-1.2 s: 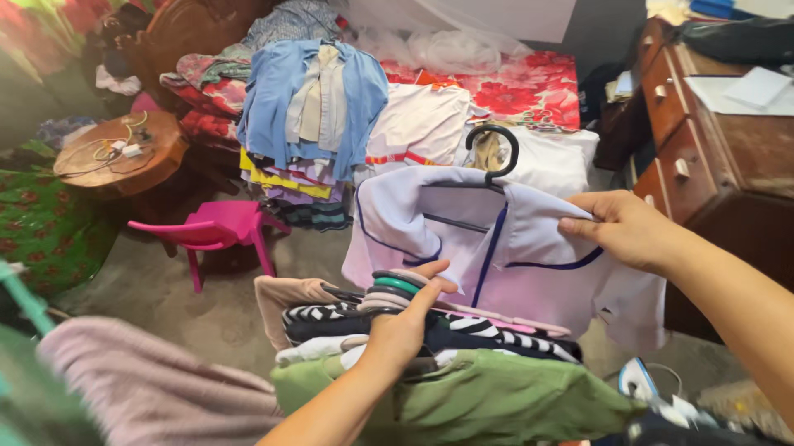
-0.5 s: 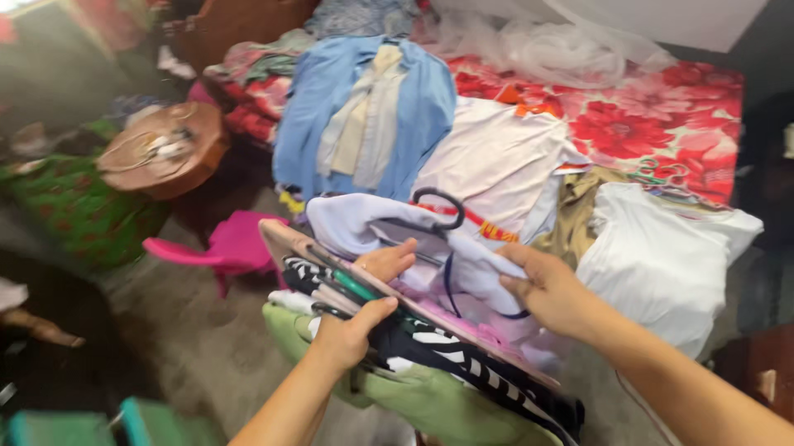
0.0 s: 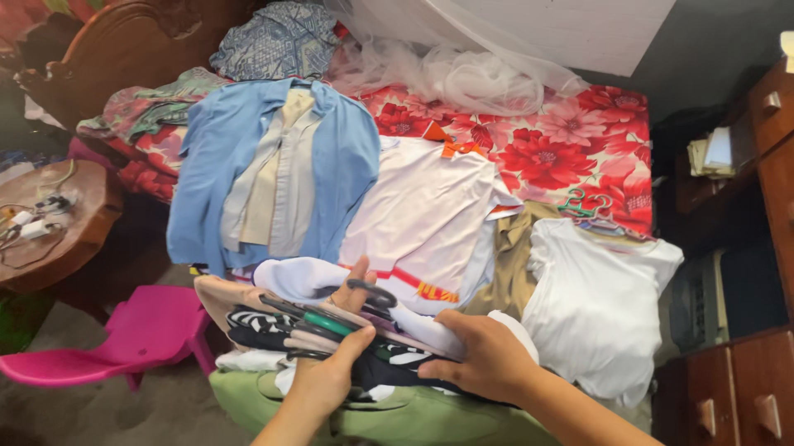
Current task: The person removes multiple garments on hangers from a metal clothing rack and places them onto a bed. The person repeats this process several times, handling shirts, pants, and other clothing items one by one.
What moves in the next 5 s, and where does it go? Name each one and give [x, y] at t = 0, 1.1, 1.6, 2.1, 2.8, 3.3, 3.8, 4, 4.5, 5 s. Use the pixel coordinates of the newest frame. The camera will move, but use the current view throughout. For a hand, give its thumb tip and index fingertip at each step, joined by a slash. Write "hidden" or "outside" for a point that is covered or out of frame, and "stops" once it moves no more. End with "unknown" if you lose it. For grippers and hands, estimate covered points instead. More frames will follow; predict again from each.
bunch of clothes on hangers: [366, 378] [629, 249] [653, 232] [581, 253] [383, 245] [270, 246] [258, 218] [250, 220] [242, 230] [246, 236]
lavender shirt with navy trim on hanger: [403, 316] [628, 247] [539, 226] stops
pink garment on pink hanger: hidden [675, 233] [596, 226] [583, 147] [394, 117] [254, 98] [199, 96] [179, 78] [154, 67] [156, 80]
left hand: [371, 330]/[373, 275] [618, 225]/[616, 196] [624, 221]/[615, 201] [555, 248]/[562, 247] [322, 246]/[330, 232] [236, 226]/[215, 212] [218, 187]/[181, 185] [189, 187]/[181, 189] [183, 200]/[171, 197] [191, 210]/[183, 210]
right hand: [426, 369]/[432, 323] [678, 185]/[678, 169] [639, 215]/[635, 223] [635, 109]/[630, 121] outside/[422, 15] [235, 13]/[239, 27] outside outside outside outside

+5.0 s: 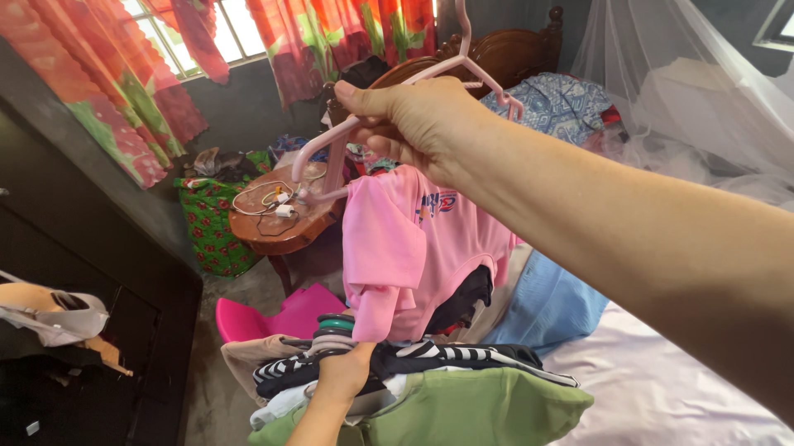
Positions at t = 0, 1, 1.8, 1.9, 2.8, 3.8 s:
bunch of clothes on hangers: [416, 387] [424, 425] [426, 436] [421, 436] [414, 428] [429, 364]
pink garment on pink hanger: [422, 235] [470, 223] [539, 267] [558, 267] [588, 316] [466, 239]
left hand: [380, 326]/[374, 318] [379, 362]/[396, 334] [392, 381]/[399, 378] [391, 381]/[396, 378] [413, 398]/[412, 397] [402, 319]/[418, 326]
right hand: [344, 86]/[356, 111] [400, 88]/[413, 101] [555, 155]/[554, 161] [598, 169]/[601, 185] [714, 258]/[742, 291] [578, 156]/[589, 191]

